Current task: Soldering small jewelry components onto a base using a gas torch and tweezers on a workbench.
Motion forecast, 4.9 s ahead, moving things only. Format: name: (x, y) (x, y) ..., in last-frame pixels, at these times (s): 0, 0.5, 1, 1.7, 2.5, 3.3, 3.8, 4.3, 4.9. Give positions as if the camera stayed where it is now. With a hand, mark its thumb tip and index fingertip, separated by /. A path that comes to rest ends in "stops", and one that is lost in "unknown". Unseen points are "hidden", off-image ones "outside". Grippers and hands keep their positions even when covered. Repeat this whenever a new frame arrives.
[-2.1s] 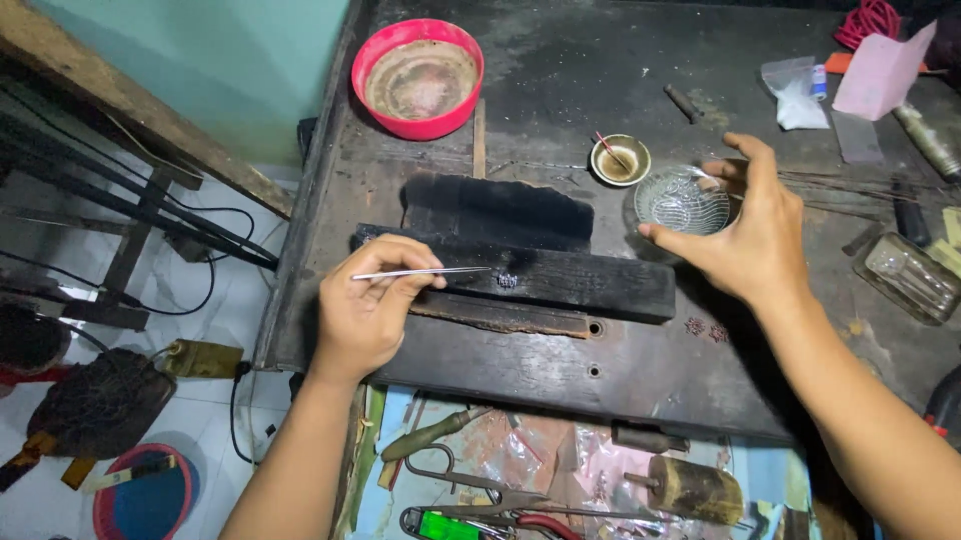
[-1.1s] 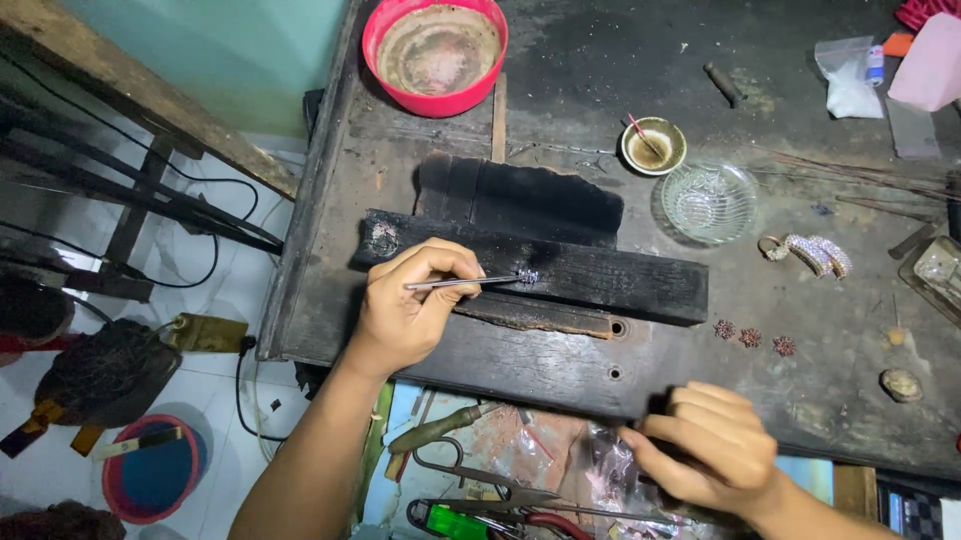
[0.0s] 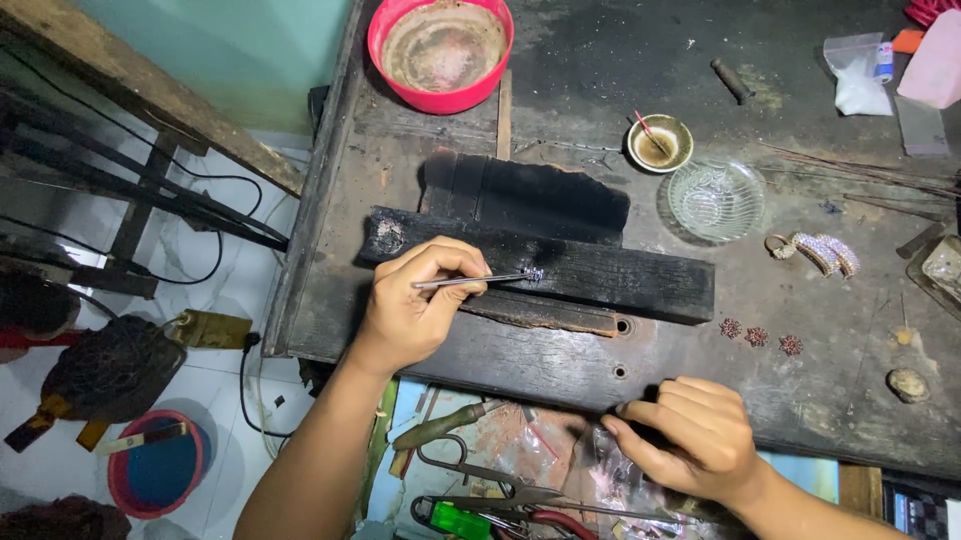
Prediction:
metal tweezers: (468, 280) (469, 280) (467, 279) (538, 378) stops
blue-lined tool drawer: (598, 477) (598, 477) (598, 477) (597, 487) (584, 472) (594, 453) stops
left hand: (480, 277)/(475, 279) (478, 278)/(476, 277) (474, 276)/(474, 277) (531, 392)/(531, 384) (276, 292)/(262, 283) (215, 254)/(232, 237) (265, 238)/(277, 239) unknown
right hand: (606, 418)/(626, 414) (605, 416)/(625, 413) (605, 417)/(623, 412) outside outside (567, 537)/(616, 534) outside outside outside

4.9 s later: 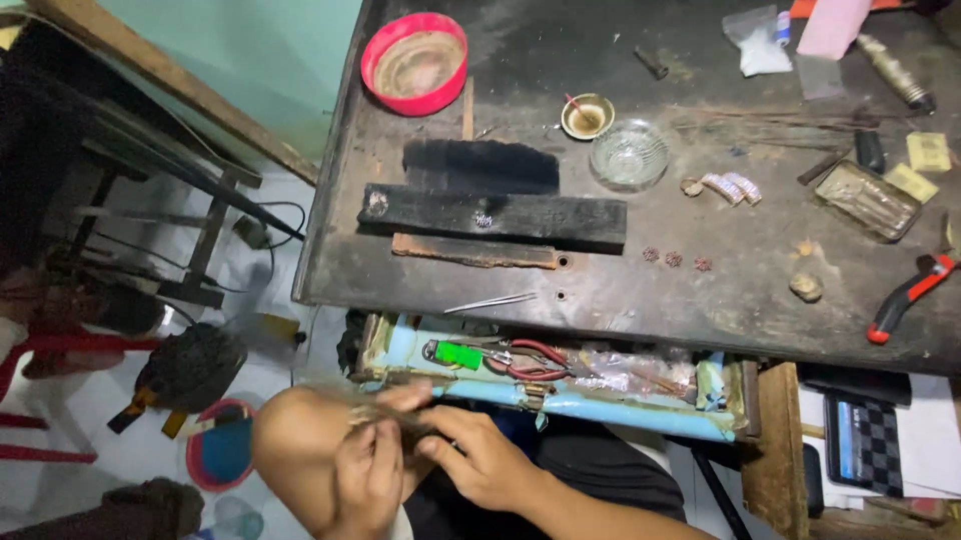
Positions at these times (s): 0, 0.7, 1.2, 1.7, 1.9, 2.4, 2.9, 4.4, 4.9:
metal tweezers: (490, 301) (490, 301) (490, 301) (490, 301) (490, 301) (490, 301) (490, 301) (581, 339) (563, 341)
gas torch: (375, 414) (519, 351) (542, 358) (531, 371) (520, 373) (501, 356) (417, 347) (204, 203) hidden
green lighter: (458, 355) (452, 347) (465, 342) (501, 311) (494, 303) (452, 365) (442, 362) stops
left hand: (386, 419)/(413, 396) (443, 354)/(431, 347) (465, 316)/(471, 327) (478, 274)/(491, 286) (475, 261)/(493, 304) (448, 364)/(444, 348) (412, 386)/(403, 358) (203, 216)/(202, 201) (292, 220)/(314, 206)
right hand: (426, 439)/(414, 439) (507, 419)/(495, 384) (520, 446)/(551, 378) (504, 458)/(541, 387) (497, 458)/(535, 387) (473, 437)/(510, 363) (456, 392)/(449, 346) (557, 368)/(579, 338) (545, 376)/(559, 351)

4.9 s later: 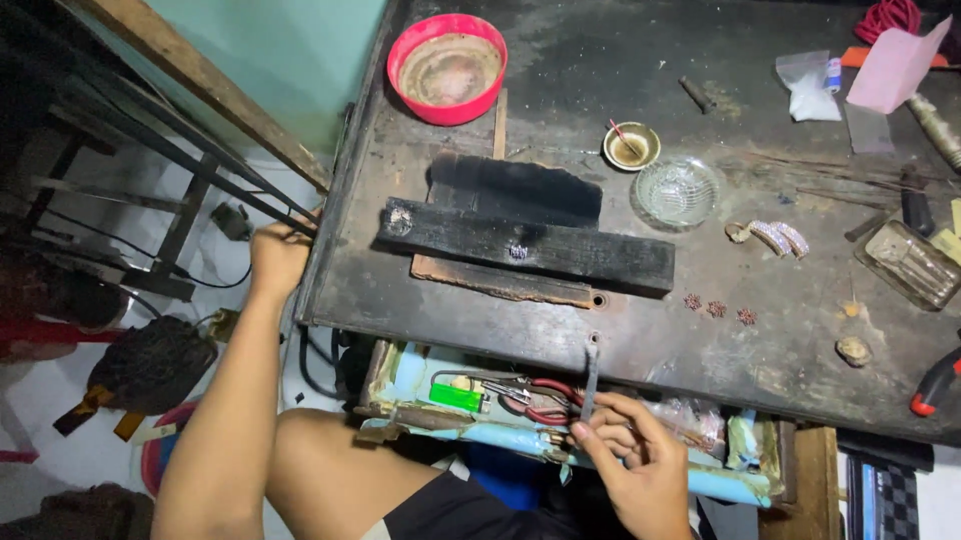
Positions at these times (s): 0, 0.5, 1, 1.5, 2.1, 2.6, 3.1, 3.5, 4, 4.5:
metal tweezers: (590, 387) (495, 368) (462, 223) (473, 237) (472, 237) (472, 238) (474, 234) (548, 192) (641, 169) (653, 186)
small silvery jewelry piece: (518, 251) (518, 251) (518, 251) (518, 251) (516, 255) (516, 254) (517, 251) (590, 203) (669, 187) (672, 190)
left hand: (293, 227)/(318, 213) (497, 391)/(496, 369) (424, 219)/(449, 216) (449, 229)/(454, 232) (455, 230)/(460, 232) (455, 229)/(461, 233) (457, 224)/(463, 233) (532, 173)/(530, 187) (615, 162)/(635, 159) (631, 174)/(634, 192)
right hand: (577, 431)/(592, 403) (493, 399)/(501, 381) (591, 418)/(594, 414) (617, 410)/(623, 407) (617, 405)/(622, 405) (617, 405)/(622, 405) (616, 406)/(621, 405) (617, 413)/(623, 412) (614, 420)/(619, 416) (615, 421)/(620, 417)

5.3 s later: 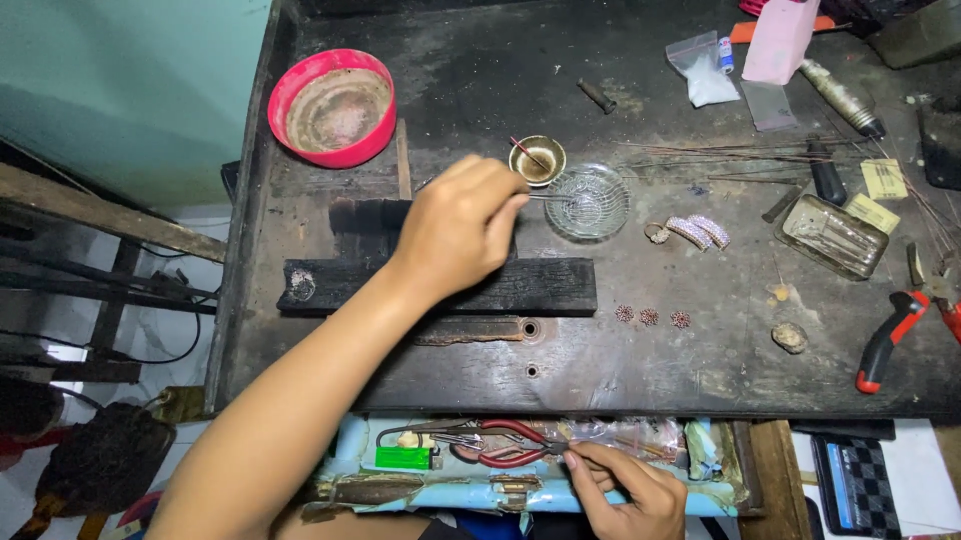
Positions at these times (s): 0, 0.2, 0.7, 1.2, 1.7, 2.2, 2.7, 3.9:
metal tweezers: (538, 197) (456, 222) (375, 277) (368, 288) (371, 289) (369, 288) (371, 290) (375, 283)
ribbed glass dish: (587, 202) (587, 202) (587, 202) (587, 202) (583, 201) (601, 200) (576, 299) (472, 390)
small silvery jewelry piece: (583, 201) (507, 237) (418, 285) (413, 295) stops
left hand: (518, 197)/(511, 206) (441, 213)/(444, 222) (353, 273)/(363, 277) (350, 287)/(363, 291) (349, 291)/(363, 292) (350, 290)/(362, 289) (351, 289)/(364, 292) (354, 283)/(368, 285)
right hand: (569, 457)/(575, 448) (568, 458)/(574, 450) (600, 401)/(603, 384) (588, 234)/(608, 171) (558, 239)/(587, 148) (570, 238)/(606, 134) (559, 357)/(574, 216) (461, 440)/(457, 342)

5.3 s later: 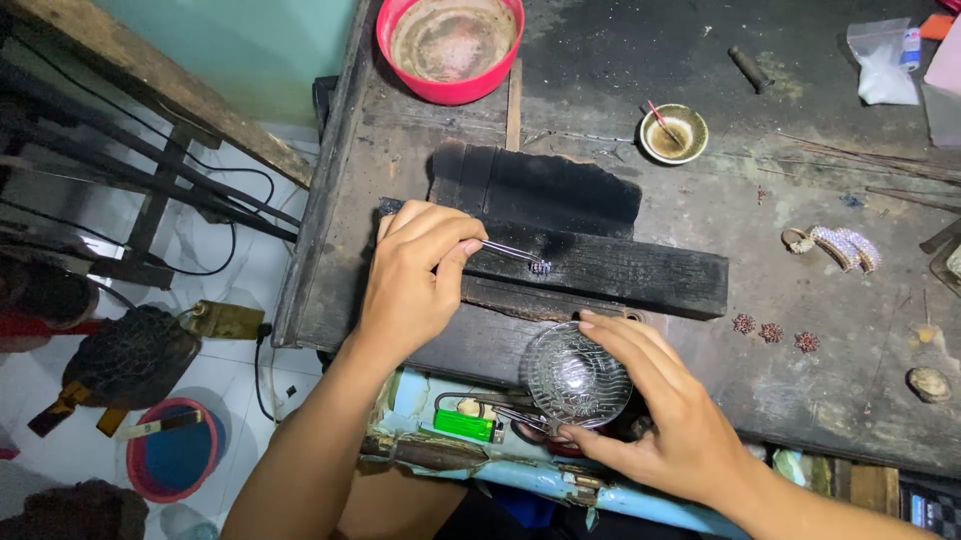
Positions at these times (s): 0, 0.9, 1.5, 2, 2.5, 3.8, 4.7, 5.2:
metal tweezers: (495, 247) (496, 248) (491, 282) (498, 377) (494, 384) (496, 382) (463, 269) (473, 274)
ribbed glass dish: (575, 375) (575, 375) (575, 371) (570, 369) (569, 372) (570, 372) (752, 195) (743, 201)
left hand: (465, 242)/(482, 248) (464, 244)/(480, 245) (480, 292)/(484, 285) (511, 378)/(508, 367) (502, 377)/(513, 377) (510, 375)/(513, 374) (471, 261)/(474, 264) (473, 267)/(486, 265)
right hand: (564, 433)/(584, 327) (565, 433)/(585, 329) (560, 431)/(593, 324) (554, 428)/(612, 321) (554, 430)/(608, 328) (555, 429)/(608, 330) (718, 225)/(815, 154) (719, 240)/(798, 157)

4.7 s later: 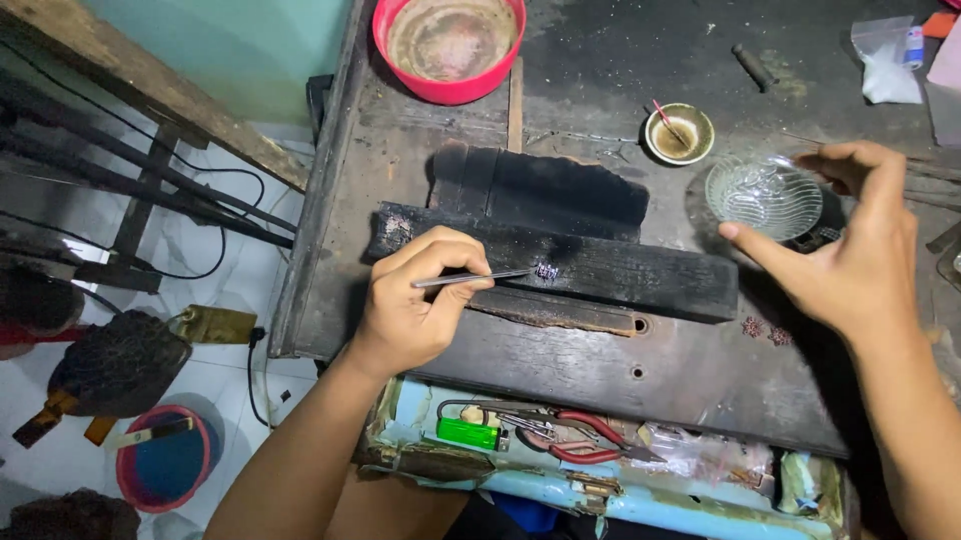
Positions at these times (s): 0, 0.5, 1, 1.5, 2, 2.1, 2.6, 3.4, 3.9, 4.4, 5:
metal tweezers: (468, 278) (478, 282) (482, 282) (481, 281) (481, 280) (480, 280) (538, 381) (527, 366) stops
gas torch: hidden hidden hidden hidden hidden hidden hidden hidden (147, 412) (374, 498) (566, 462)
left hand: (479, 270)/(482, 274) (480, 276)/(494, 275) (487, 275)/(497, 274) (487, 274)/(497, 274) (487, 274)/(496, 273) (485, 273)/(496, 273) (546, 384)/(539, 385) (236, 211)/(257, 213) (182, 426)/(186, 413) (402, 531)/(405, 515) (492, 447)/(487, 432)
right hand: (730, 230)/(831, 157) (730, 244)/(811, 160) (739, 244)/(817, 161) (737, 244)/(816, 162) (738, 245)/(819, 157) (738, 245)/(820, 157) (754, 232)/(844, 151) (641, 530)/(637, 487) outside outside/(417, 508) outside/(548, 531)

